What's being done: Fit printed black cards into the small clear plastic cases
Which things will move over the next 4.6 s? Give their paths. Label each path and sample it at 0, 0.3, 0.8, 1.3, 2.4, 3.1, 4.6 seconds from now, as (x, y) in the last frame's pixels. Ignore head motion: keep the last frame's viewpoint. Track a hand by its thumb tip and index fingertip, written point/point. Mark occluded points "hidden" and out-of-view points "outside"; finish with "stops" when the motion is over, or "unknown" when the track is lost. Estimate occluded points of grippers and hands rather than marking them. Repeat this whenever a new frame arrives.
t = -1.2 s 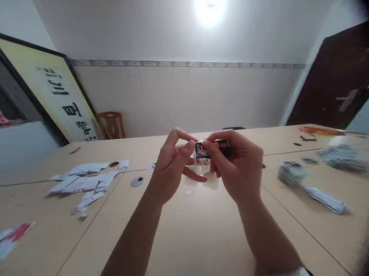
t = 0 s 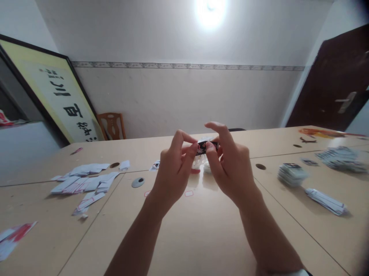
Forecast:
clear plastic case: (201, 156) hidden (203, 152) (204, 153) (205, 155) (207, 156) (199, 143)
printed black sticker card: hidden hidden (203, 143) (205, 145) (205, 145) (207, 147) (198, 134)
left hand: (203, 148)/(197, 148) (199, 144)/(191, 146) (194, 138)/(184, 141) (194, 139)/(184, 142) (193, 142)/(186, 145) (189, 143)/(185, 145) (183, 132)/(172, 135)
right hand: (211, 147)/(204, 128) (205, 146)/(206, 128) (211, 141)/(213, 151) (212, 141)/(216, 152) (211, 140)/(216, 152) (217, 136)/(220, 145) (185, 160)/(197, 128)

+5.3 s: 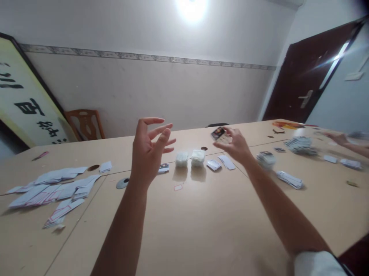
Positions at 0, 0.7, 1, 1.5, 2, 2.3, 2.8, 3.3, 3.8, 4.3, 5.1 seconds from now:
clear plastic case: (221, 137) (268, 154) stops
printed black sticker card: (218, 133) (268, 151) (267, 152) stops
printed black sticker card: (163, 166) (163, 166) (163, 166) (163, 166) (163, 166) (153, 170) (153, 159) (151, 139) (164, 138) (171, 136) (182, 139)
white sticker backing paper: (163, 169) (163, 169) (163, 169) (163, 169) (163, 169) (153, 172) (153, 160) (152, 142) (164, 141) (171, 139) (182, 143)
left hand: (172, 129)/(162, 124) (160, 131)/(146, 120) (162, 135)/(148, 120) (108, 118)/(110, 129) (102, 124)/(93, 109) (113, 132)/(102, 112) (136, 132)/(139, 133) (158, 144)/(156, 137) (165, 146)/(164, 135) (171, 144)/(174, 135) (177, 145)/(184, 142)
right hand: (215, 144)/(222, 128) (263, 153)/(276, 147) (261, 154)/(274, 147) (219, 144)/(223, 134) (166, 171)/(163, 167) (162, 173)/(161, 172) (165, 160)/(161, 158) (163, 151)/(156, 142) (180, 146)/(182, 148) (184, 144)/(187, 147) (183, 145)/(184, 146)

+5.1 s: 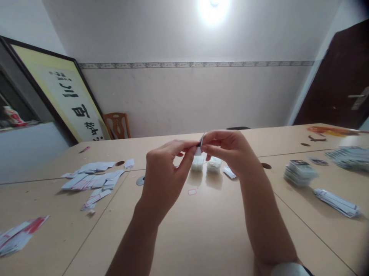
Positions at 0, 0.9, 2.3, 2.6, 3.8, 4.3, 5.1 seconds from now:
white sticker backing paper: (199, 146) (203, 150) (202, 150) (202, 150) (196, 146) (194, 146) (193, 150)
left hand: (194, 148)/(202, 146) (197, 153)/(203, 153) (192, 152)/(197, 155) (191, 152)/(195, 154) (179, 143)/(181, 145) (194, 149)/(192, 150) (189, 150)/(189, 152)
right hand: (201, 149)/(202, 150) (200, 155)/(202, 157) (201, 155)/(202, 158) (201, 155)/(202, 158) (207, 150)/(205, 152) (204, 152)/(203, 155) (202, 151)/(205, 156)

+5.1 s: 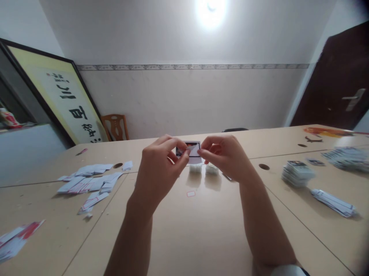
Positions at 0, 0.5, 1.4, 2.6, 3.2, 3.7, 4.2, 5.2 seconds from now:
printed black sticker card: (186, 149) (184, 147) (177, 148) (156, 139) (174, 142) (179, 143) (190, 142) (210, 131)
white sticker backing paper: (191, 153) (191, 152) (190, 154) (207, 145) (245, 157) (235, 171) stops
left hand: (187, 152)/(187, 154) (183, 151)/(185, 141) (168, 149)/(176, 144) (154, 138)/(159, 136) (173, 142)/(175, 135) (179, 142)/(178, 135) (191, 146)/(192, 141) (204, 152)/(201, 135)
right hand: (201, 153)/(203, 158) (202, 153)/(205, 158) (203, 152)/(207, 157) (218, 144)/(221, 149) (243, 155)/(244, 156) (234, 166)/(238, 170) (222, 134)/(219, 141) (213, 127)/(211, 129)

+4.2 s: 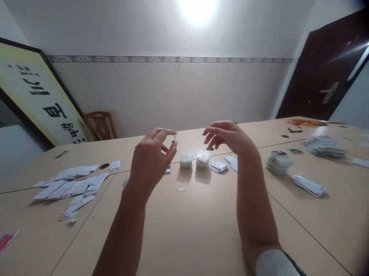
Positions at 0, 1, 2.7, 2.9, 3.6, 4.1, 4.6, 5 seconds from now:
printed black sticker card: (174, 139) (195, 126) (223, 148) (220, 146) (208, 139) (183, 108) (193, 97) (189, 108)
clear plastic case with yellow lures: (203, 155) (203, 155) (203, 155) (203, 155) (203, 155) (178, 149) (176, 143) (172, 149)
left hand: (174, 142)/(176, 138) (189, 148)/(185, 130) (229, 162)/(227, 160) (230, 167)/(226, 155) (168, 135)/(168, 127) (185, 163)/(180, 134) (169, 150)/(162, 127) (164, 142)/(164, 128)
right hand: (205, 128)/(204, 136) (197, 122)/(196, 124) (222, 158)/(224, 150) (222, 149)/(229, 141) (202, 159)/(207, 137) (183, 163)/(188, 105) (176, 167)/(206, 95) (183, 144)/(194, 106)

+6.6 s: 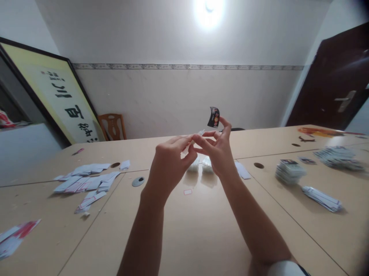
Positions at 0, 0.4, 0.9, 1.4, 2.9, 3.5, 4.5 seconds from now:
printed black sticker card: (214, 117) (212, 118) (213, 120) (207, 118) (201, 126) (204, 126) (212, 122)
clear plastic case with yellow lures: (196, 139) (196, 139) (197, 139) (194, 140) (197, 144) (191, 144) (189, 144)
left hand: (190, 147)/(201, 137) (190, 142)/(195, 136) (190, 143)/(194, 136) (188, 140)/(190, 133) (194, 147)/(187, 142) (198, 145)/(184, 141) (186, 141)/(174, 134)
right hand: (195, 135)/(219, 115) (195, 134)/(216, 117) (195, 134)/(219, 118) (203, 129)/(211, 119) (209, 131)/(203, 131) (204, 131)/(207, 131) (202, 131)/(215, 123)

